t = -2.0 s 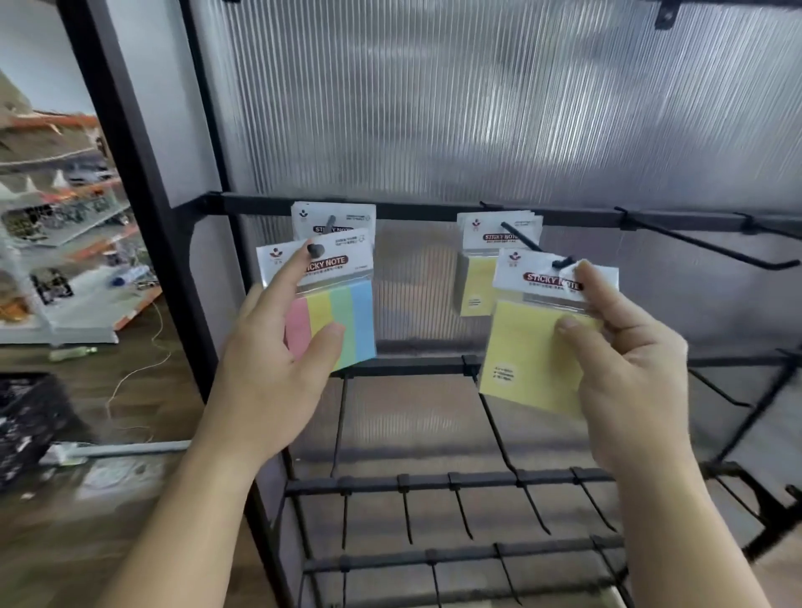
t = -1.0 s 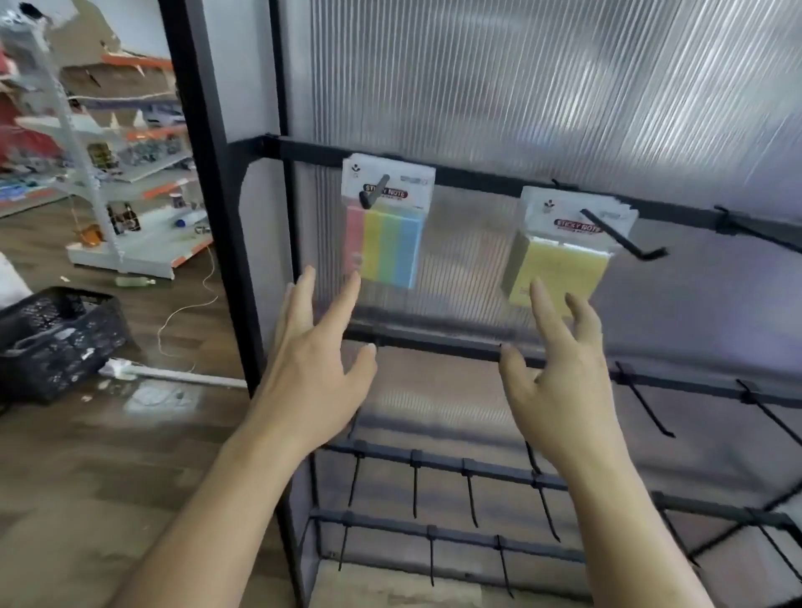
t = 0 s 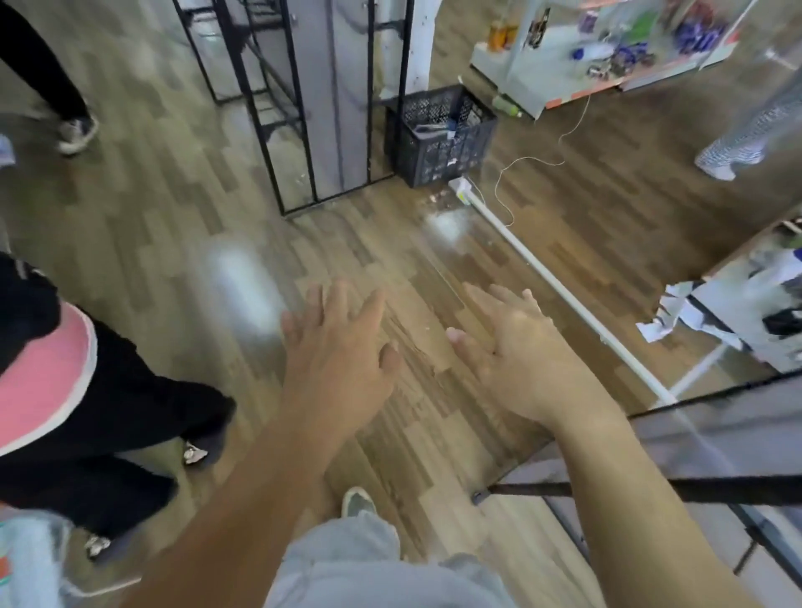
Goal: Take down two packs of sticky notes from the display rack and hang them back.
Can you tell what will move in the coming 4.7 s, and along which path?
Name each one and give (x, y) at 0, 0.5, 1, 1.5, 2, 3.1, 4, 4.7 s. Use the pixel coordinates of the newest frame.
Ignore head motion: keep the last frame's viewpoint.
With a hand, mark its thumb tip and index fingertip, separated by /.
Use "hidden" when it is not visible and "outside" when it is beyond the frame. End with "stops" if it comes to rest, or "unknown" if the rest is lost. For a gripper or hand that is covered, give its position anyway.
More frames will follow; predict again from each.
left hand: (390, 332)/(383, 282) (311, 156)/(297, 116) (230, 21)/outside outside outside outside outside outside
right hand: (450, 324)/(464, 275) (352, 164)/(370, 138) (260, 25)/(271, 8) outside outside outside outside outside

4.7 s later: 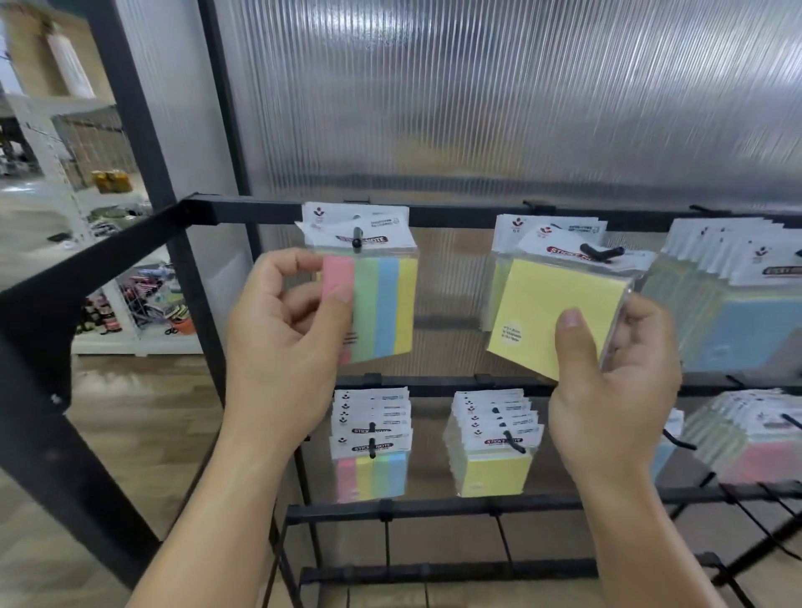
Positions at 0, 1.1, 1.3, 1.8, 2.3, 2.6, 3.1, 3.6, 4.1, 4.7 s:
striped sticky note pack (pink, green, blue, yellow): (361, 295) outside outside outside outside outside outside outside outside outside
yellow sticky note pack: (559, 307) outside outside outside outside outside outside outside outside outside
left hand: (344, 275)/(336, 268) (766, 547)/(795, 511) outside outside outside outside outside outside outside outside
right hand: (567, 306)/(595, 294) outside outside outside outside outside outside outside outside outside

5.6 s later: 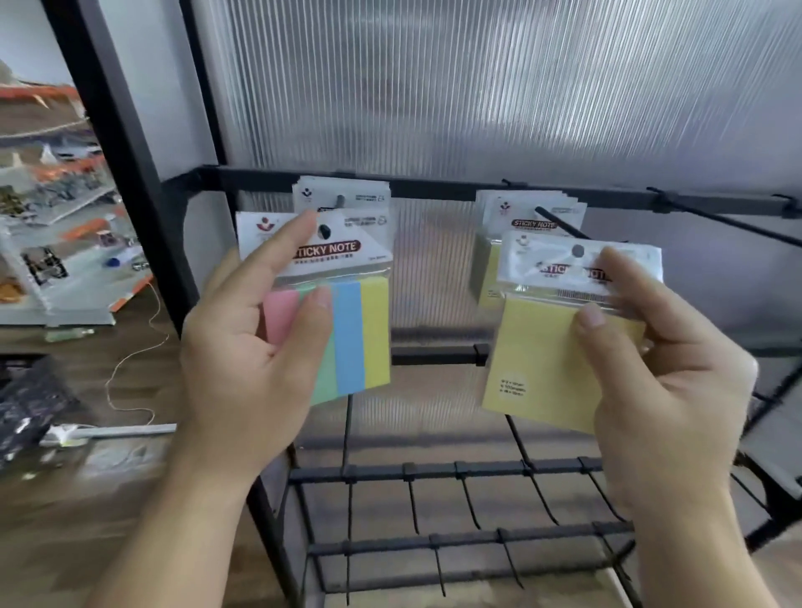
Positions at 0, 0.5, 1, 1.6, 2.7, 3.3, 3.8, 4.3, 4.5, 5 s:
striped sticky note pack (pink, green, blue, yellow): (326, 307) (340, 282) (350, 249) (348, 244) hidden hidden hidden hidden hidden hidden
yellow sticky note pack: (566, 338) (558, 312) (553, 293) (520, 253) hidden hidden hidden hidden hidden hidden
left hand: (318, 285)/(301, 205) (342, 269)/(333, 201) (358, 262)/(337, 190) (349, 307)/(320, 233) outside outside outside unknown

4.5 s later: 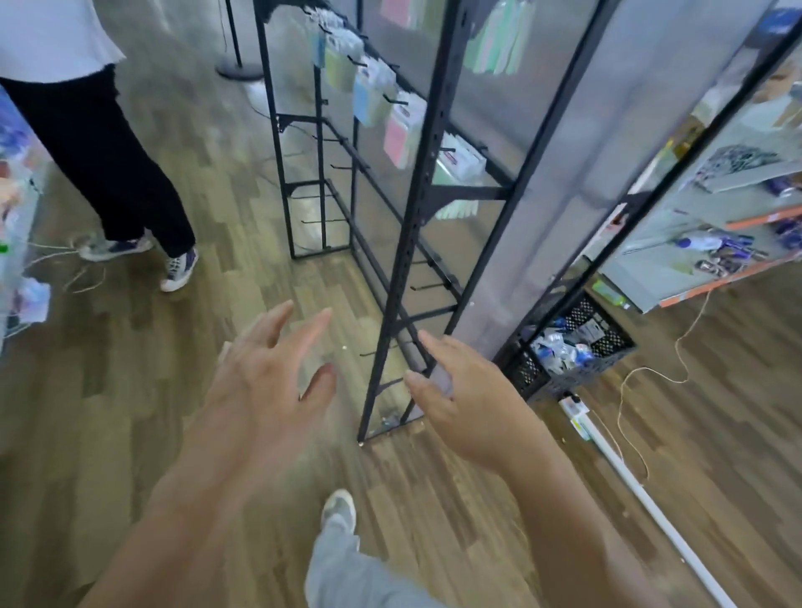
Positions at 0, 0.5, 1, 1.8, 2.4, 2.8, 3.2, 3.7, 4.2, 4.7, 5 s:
striped sticky note pack (yellow, green, blue, pink): hidden outside outside outside outside outside outside outside (275, 10) (257, 76) (272, 150)
yellow sticky note pack: hidden outside outside outside outside outside outside outside (254, 37) (199, 93) (186, 195)
left hand: (330, 363)/(327, 304) (268, 154)/(266, 120) (236, 51)/(242, 28) outside outside outside outside outside (280, 23)/outside (264, 84)/(267, 59) (274, 152)/(294, 141)
right hand: (406, 366)/(414, 326) (307, 152)/(324, 133) (288, 41)/(310, 29) outside outside outside outside outside (256, 49)/(261, 31) (197, 118)/(196, 76) (177, 214)/(190, 196)

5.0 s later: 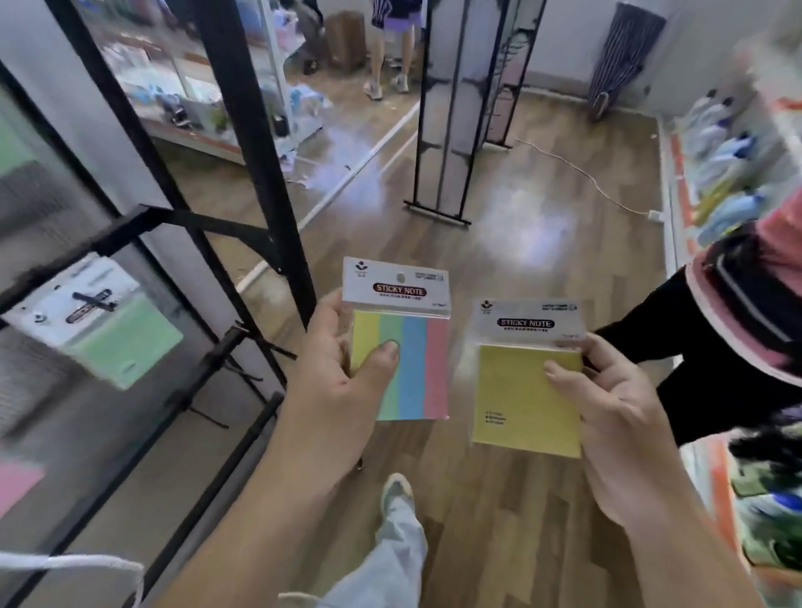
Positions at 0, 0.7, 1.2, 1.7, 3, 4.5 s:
striped sticky note pack (yellow, green, blue, pink): (397, 341) (525, 107) (561, 47) outside outside outside
yellow sticky note pack: (528, 379) (578, 143) (611, 61) (605, 10) outside outside
left hand: (396, 338)/(386, 290) (520, 116)/(520, 90) (557, 54)/(550, 34) outside outside outside
right hand: (545, 362)/(533, 335) (587, 143)/(582, 128) (615, 68)/(615, 48) (610, 14)/outside outside outside

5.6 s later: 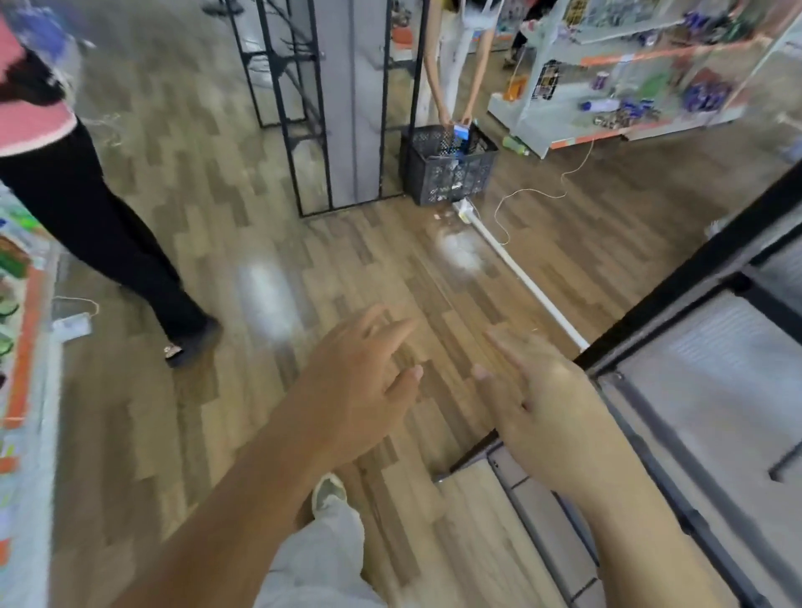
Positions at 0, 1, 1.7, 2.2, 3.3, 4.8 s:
left hand: (420, 359)/(418, 305) (307, 97)/(300, 83) outside outside outside outside
right hand: (475, 365)/(479, 317) (331, 93)/(341, 82) outside outside outside outside

